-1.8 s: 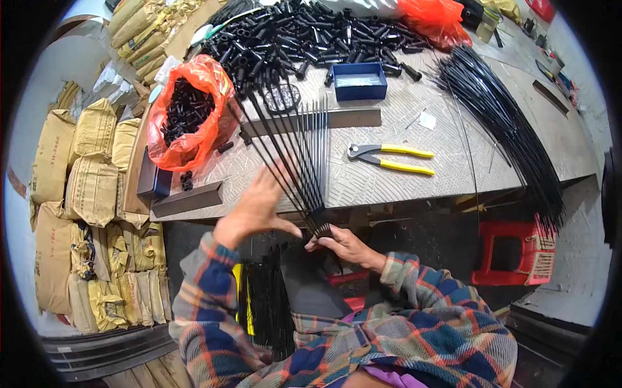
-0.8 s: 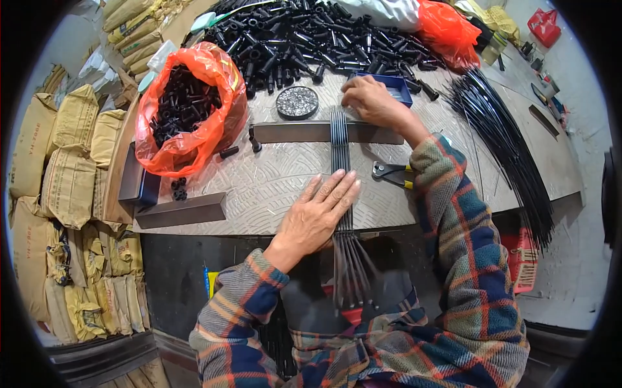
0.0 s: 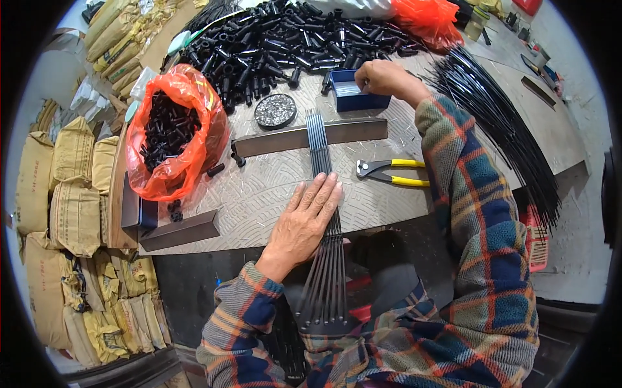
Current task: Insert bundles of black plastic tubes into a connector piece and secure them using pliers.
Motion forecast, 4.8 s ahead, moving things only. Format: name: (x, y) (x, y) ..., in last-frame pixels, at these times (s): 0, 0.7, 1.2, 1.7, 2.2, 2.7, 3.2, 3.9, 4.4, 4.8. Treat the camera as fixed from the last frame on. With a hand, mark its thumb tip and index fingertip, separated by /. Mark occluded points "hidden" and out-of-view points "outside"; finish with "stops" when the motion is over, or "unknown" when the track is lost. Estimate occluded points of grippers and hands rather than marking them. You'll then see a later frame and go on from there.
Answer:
left hand: (343, 236)/(338, 186) (311, 214)/(330, 183) (310, 214)/(330, 183) (309, 214)/(328, 183) (333, 233)/(325, 182) (344, 241)/(329, 184) (348, 240)/(332, 182) (340, 242)/(322, 184) (343, 240)/(334, 183) (344, 239)/(337, 182)
right hand: (367, 90)/(364, 86) (334, 111)/(324, 109) (340, 113)/(329, 110) (340, 114)/(327, 112) (339, 113)/(326, 111) (338, 112)/(327, 111) (341, 113)/(329, 112) (328, 110)/(318, 108) (337, 113)/(328, 110) (329, 108)/(323, 108)

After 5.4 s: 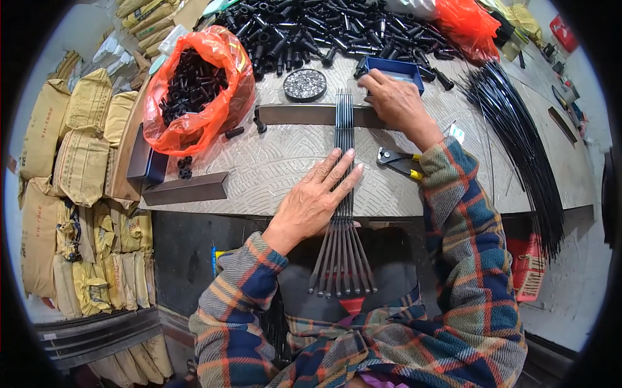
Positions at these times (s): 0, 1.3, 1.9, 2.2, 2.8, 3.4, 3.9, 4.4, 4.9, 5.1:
bundle of thin black hinged rods: (344, 189) (343, 204) (345, 204) (345, 203) hidden hidden (350, 176) stops
left hand: (340, 198)/(361, 166) (357, 243)/(358, 182) stops
right hand: (371, 92)/(365, 86) (382, 74)/(379, 70) (385, 106)/(370, 101) (376, 105)/(366, 102) (372, 104)/(360, 101) (362, 98)/(359, 92) (399, 73)/(398, 72) (402, 63)/(400, 61) (406, 70)/(396, 56) (406, 70)/(399, 64)

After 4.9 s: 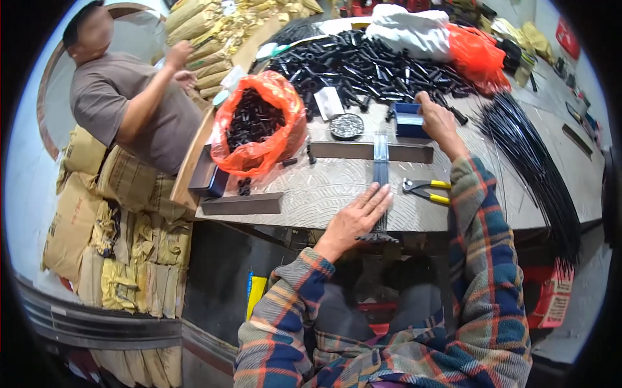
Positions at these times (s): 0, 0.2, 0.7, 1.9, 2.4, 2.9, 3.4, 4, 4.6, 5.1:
white sheet of adhesive strips: (328, 102) (328, 102) (328, 102) (351, 91) (359, 99) (373, 94) (377, 82) (462, 1) outside (465, 6)
left hand: (385, 231)/(389, 195) (387, 233)/(391, 196) (382, 219)/(393, 195) (363, 241)/(361, 197) (361, 114)/(361, 109) (363, 109)/(364, 107) (362, 106)/(361, 104) (380, 122)/(381, 117) stops
right hand: (429, 112)/(420, 101) (429, 112)/(424, 107) (374, 105)/(375, 105) (367, 90)/(372, 79) (381, 104)/(389, 89) (399, 102)/(402, 94) (409, 92)/(415, 83) (489, 11)/(497, 7) (496, 1)/outside (491, 8)/(497, 0)

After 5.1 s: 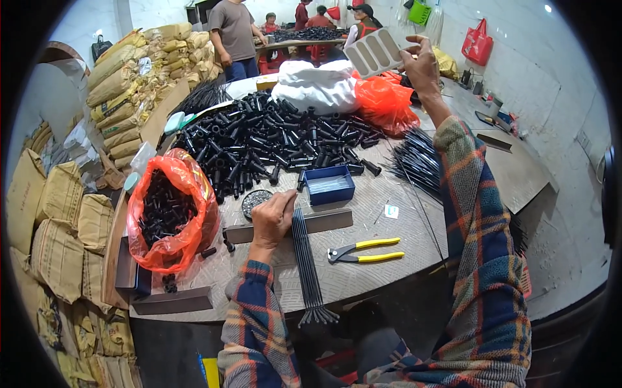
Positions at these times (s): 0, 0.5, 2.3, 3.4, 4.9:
white sheet of adhesive strips: (374, 53) (381, 64) (170, 296) (187, 317) (174, 119)
left hand: (293, 197)/(293, 192) (266, 202)/(267, 195) (274, 382)/(277, 377) (171, 331)/(184, 326) (162, 148)/(167, 142)
right hand: (401, 49)/(408, 39) (407, 47)/(409, 31) (88, 236)/(65, 238) (224, 268)/(220, 262) (196, 92)/(198, 92)

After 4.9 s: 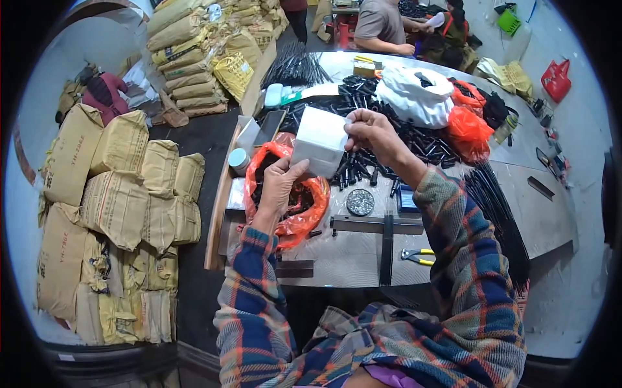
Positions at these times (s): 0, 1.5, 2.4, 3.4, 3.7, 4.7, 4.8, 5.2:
white sheet of adhesive strips: (320, 142) (246, 111) (259, 81) (266, 89) (268, 95) (279, 121) (281, 121) (306, 144)
left hand: (305, 164)/(305, 154) (243, 97)/(240, 94) (248, 74)/(245, 75) (248, 83)/(248, 83) (251, 88)/(250, 88) (273, 108)/(271, 109) (274, 110)/(272, 109) (300, 138)/(299, 136)
right hand: (347, 127)/(346, 124) (380, 143)/(379, 143) (415, 151)/(415, 154) (415, 151)/(415, 155) (416, 153)/(414, 155) (397, 151)/(399, 155) (395, 152)/(396, 155) (389, 155)/(390, 158)

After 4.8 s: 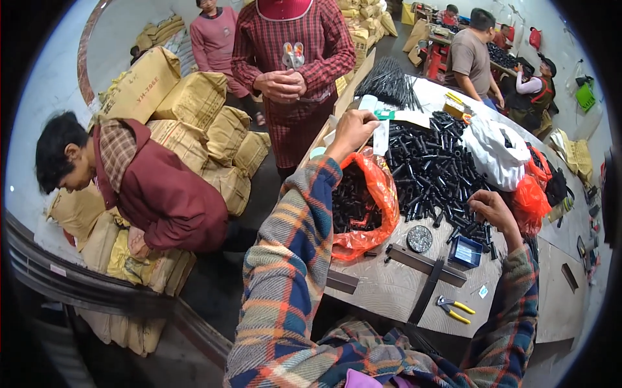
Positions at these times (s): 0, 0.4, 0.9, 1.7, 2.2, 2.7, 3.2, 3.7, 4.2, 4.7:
white sheet of adhesive strips: (381, 137) (405, 169) (389, 236) (364, 230) (375, 233) (367, 235) (367, 236) (364, 241) (361, 243) (379, 228)
left hand: (378, 124)/(375, 122) (402, 162)/(401, 159) (387, 245)/(388, 238) (342, 221)/(341, 223) (347, 241)/(348, 244) (341, 243)/(342, 243) (340, 244)/(342, 244) (338, 248)/(340, 248) (335, 253)/(338, 252) (247, 168)/(241, 149)
right hand: (472, 203)/(471, 206) (466, 204)/(465, 206) (453, 199)/(451, 202) (382, 219)/(380, 221) (381, 209)/(386, 216) (382, 212)/(386, 218) (383, 213)/(387, 220) (379, 217)/(385, 224) (376, 218)/(381, 225) (382, 221)/(386, 227)

